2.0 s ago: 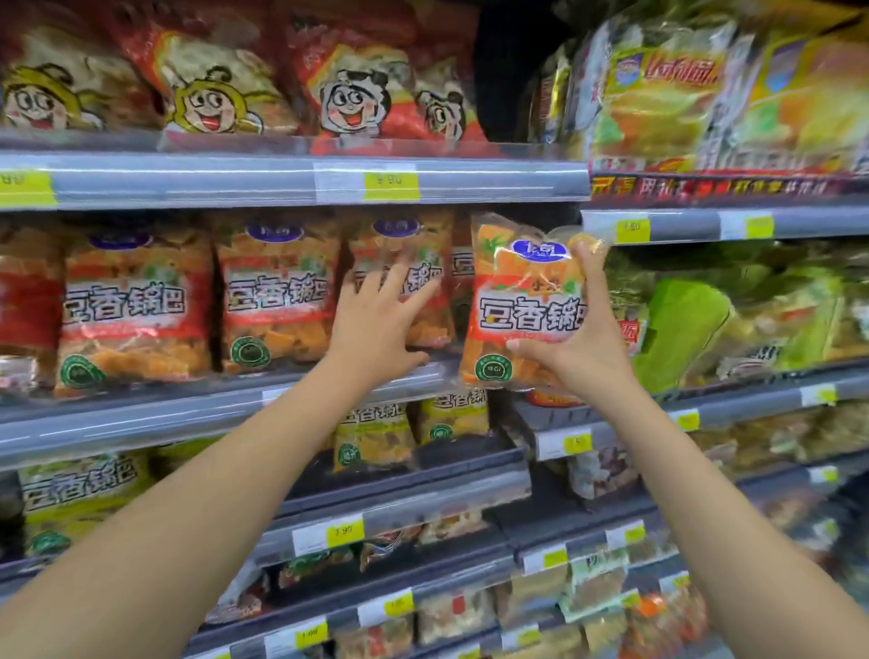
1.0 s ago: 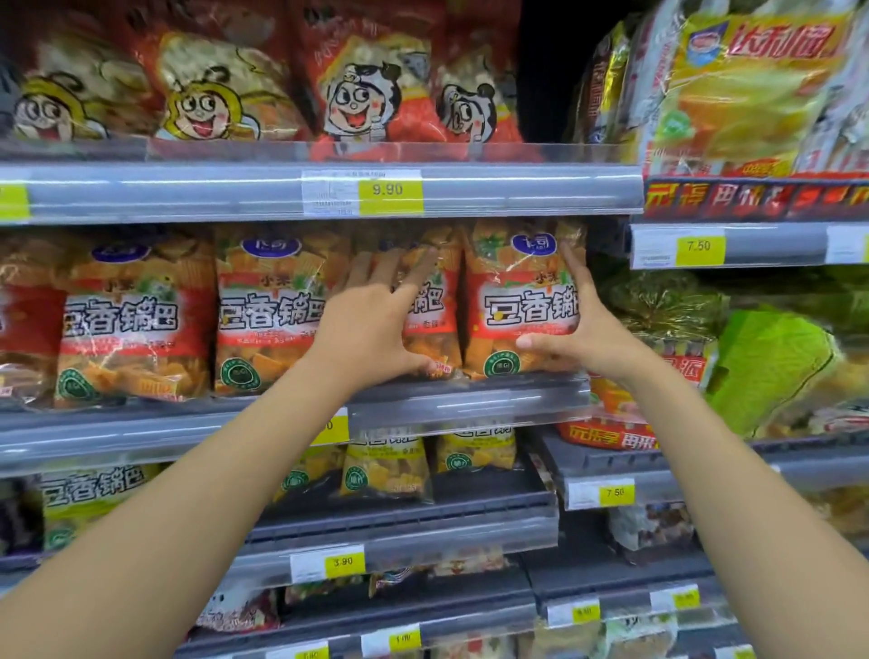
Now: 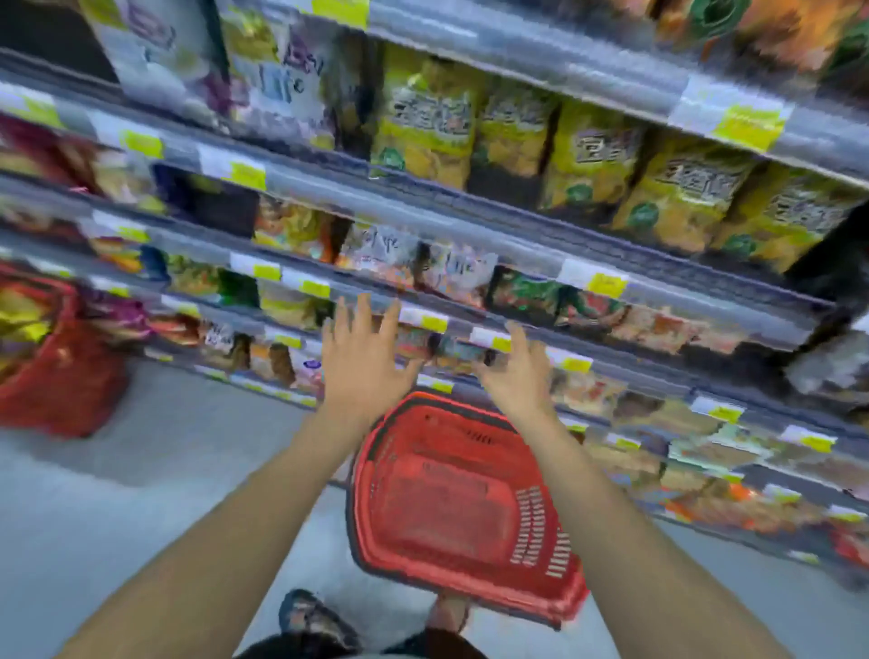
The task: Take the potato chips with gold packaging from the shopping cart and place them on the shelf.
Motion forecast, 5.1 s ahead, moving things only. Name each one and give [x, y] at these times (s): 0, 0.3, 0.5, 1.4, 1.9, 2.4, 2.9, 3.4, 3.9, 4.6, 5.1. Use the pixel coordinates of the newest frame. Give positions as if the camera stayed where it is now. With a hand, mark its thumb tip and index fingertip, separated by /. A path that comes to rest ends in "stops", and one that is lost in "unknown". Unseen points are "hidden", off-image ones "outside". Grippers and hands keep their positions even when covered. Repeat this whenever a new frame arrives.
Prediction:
left hand: [417, 361]/[390, 303] [202, 455]/[154, 416] [109, 531]/[47, 510] outside outside outside outside outside outside outside outside
right hand: [473, 366]/[506, 329] [273, 447]/[268, 399] [162, 515]/[141, 468] outside outside outside outside outside outside outside outside

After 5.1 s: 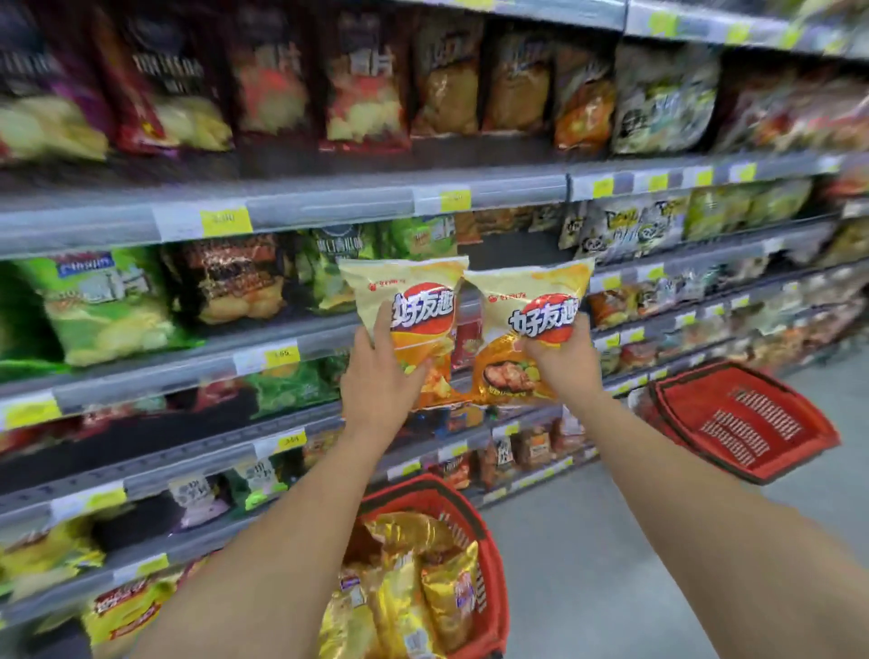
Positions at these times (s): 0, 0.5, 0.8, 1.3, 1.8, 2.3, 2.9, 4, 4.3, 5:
cream and orange Orion chip bag: [411, 326] [478, 170] [495, 107] [504, 93] [475, 95] [476, 94] [468, 90] stops
cream and orange Orion chip bag: [524, 333] [590, 202] [601, 126] [572, 104] [532, 101] [539, 99] stops
gold Qinqin potato chip bag: hidden hidden hidden hidden hidden hidden hidden [339, 593] [339, 597] [290, 616]
gold Qinqin potato chip bag: hidden hidden hidden hidden hidden hidden hidden [397, 590] [403, 597] [358, 614]
left hand: [433, 357]/[384, 299] [505, 200]/[450, 128] [519, 119]/[465, 64] [517, 86]/[470, 50] [492, 98]/[451, 60] [496, 107]/[450, 58] [446, 155]/[426, 112] [362, 634]/[319, 599] [367, 624]/[313, 597] [321, 638]/[254, 627]
right hand: [519, 339]/[557, 318] [595, 191]/[634, 181] [601, 103]/[627, 104] [578, 67]/[596, 79] [537, 80]/[566, 68] [538, 91]/[577, 77] [465, 165]/[474, 131] [406, 595]/[429, 556] [395, 564]/[417, 546] [351, 599]/[342, 577]

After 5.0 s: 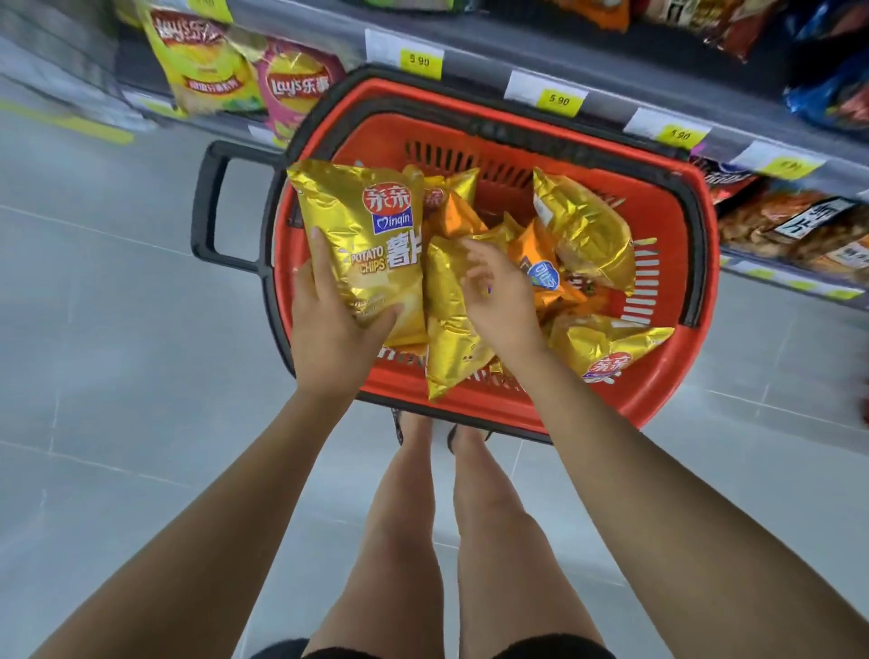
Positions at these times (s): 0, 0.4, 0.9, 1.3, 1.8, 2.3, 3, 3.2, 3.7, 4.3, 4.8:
gold Qinqin potato chip bag: [367, 254] [360, 256] [354, 259] [363, 274] [375, 274] [405, 192] hidden hidden hidden hidden hidden
gold Qinqin potato chip bag: [462, 307] [462, 306] [475, 325] [494, 324] [493, 316] [680, 306] hidden hidden hidden hidden hidden
left hand: [400, 307]/[310, 230] [390, 306]/[300, 226] [383, 308]/[292, 228] [398, 316]/[305, 243] [404, 320]/[328, 246] [433, 336]/[271, 63] unknown
right hand: [463, 283]/[465, 243] [452, 296]/[455, 227] [449, 258]/[498, 245] [526, 265]/[531, 265] [498, 283]/[514, 274] [784, 195]/[767, 174] unknown

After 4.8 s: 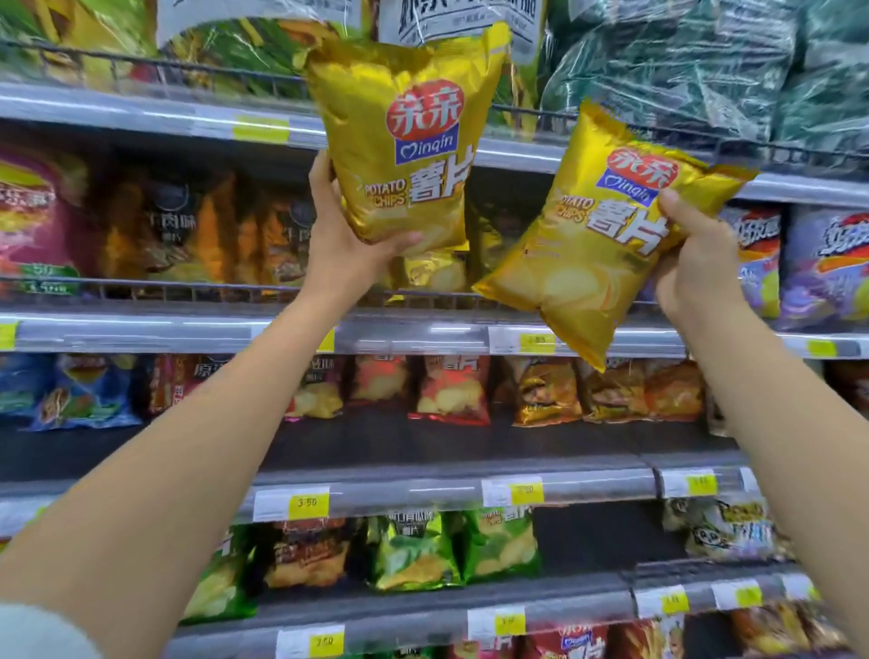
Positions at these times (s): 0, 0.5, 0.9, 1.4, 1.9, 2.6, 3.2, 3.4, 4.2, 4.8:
gold Qinqin potato chip bag: [406, 145] [428, 229] [423, 239] [439, 238] [445, 228] [451, 240] [381, 239] [384, 236] [380, 242] [376, 240]
gold Qinqin potato chip bag: [611, 231] [597, 210] [580, 221] [577, 201] [564, 201] [567, 241] [514, 253] [518, 252] [515, 249] [511, 250]
left hand: [423, 232]/[336, 156] [436, 284]/[384, 235] [434, 284]/[414, 265] [454, 226]/[419, 223] [546, 238]/[505, 184] [496, 250]/[440, 181] [402, 263]/[354, 176] [413, 272]/[363, 190] [410, 263]/[356, 218] [445, 334]/[423, 277]
right hand: [649, 197]/[647, 194] [632, 181]/[621, 171] [619, 189]/[604, 179] [621, 176]/[612, 164] [599, 166]/[591, 152] [560, 253]/[578, 230] [511, 241]/[509, 242] [508, 239]/[518, 242] [489, 251]/[540, 230] [461, 327]/[482, 296]

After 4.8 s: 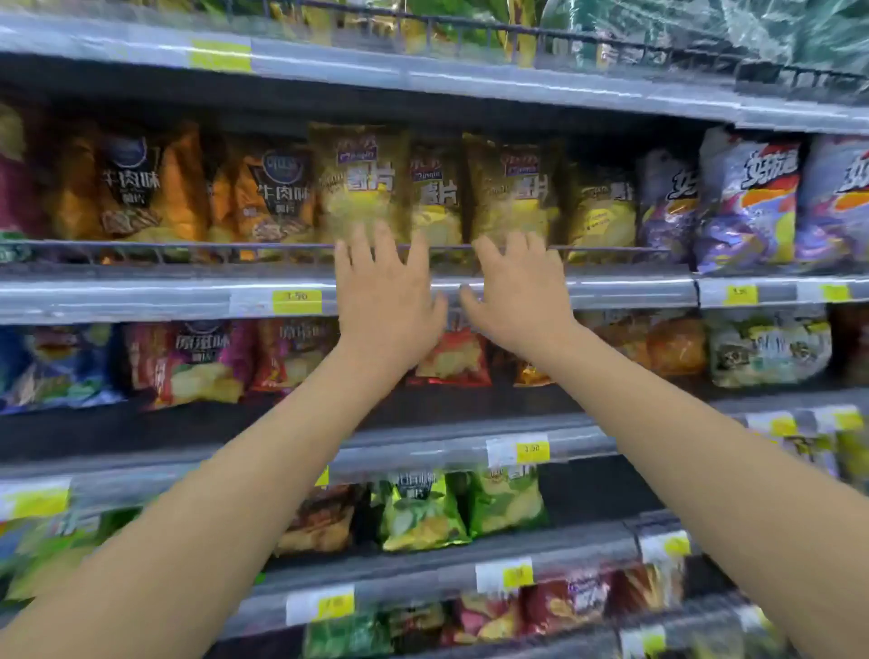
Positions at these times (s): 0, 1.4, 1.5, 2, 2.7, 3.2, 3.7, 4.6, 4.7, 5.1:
left hand: [443, 291]/[416, 228] outside outside outside outside outside outside outside outside outside
right hand: [461, 282]/[482, 248] outside outside outside outside outside outside outside outside outside

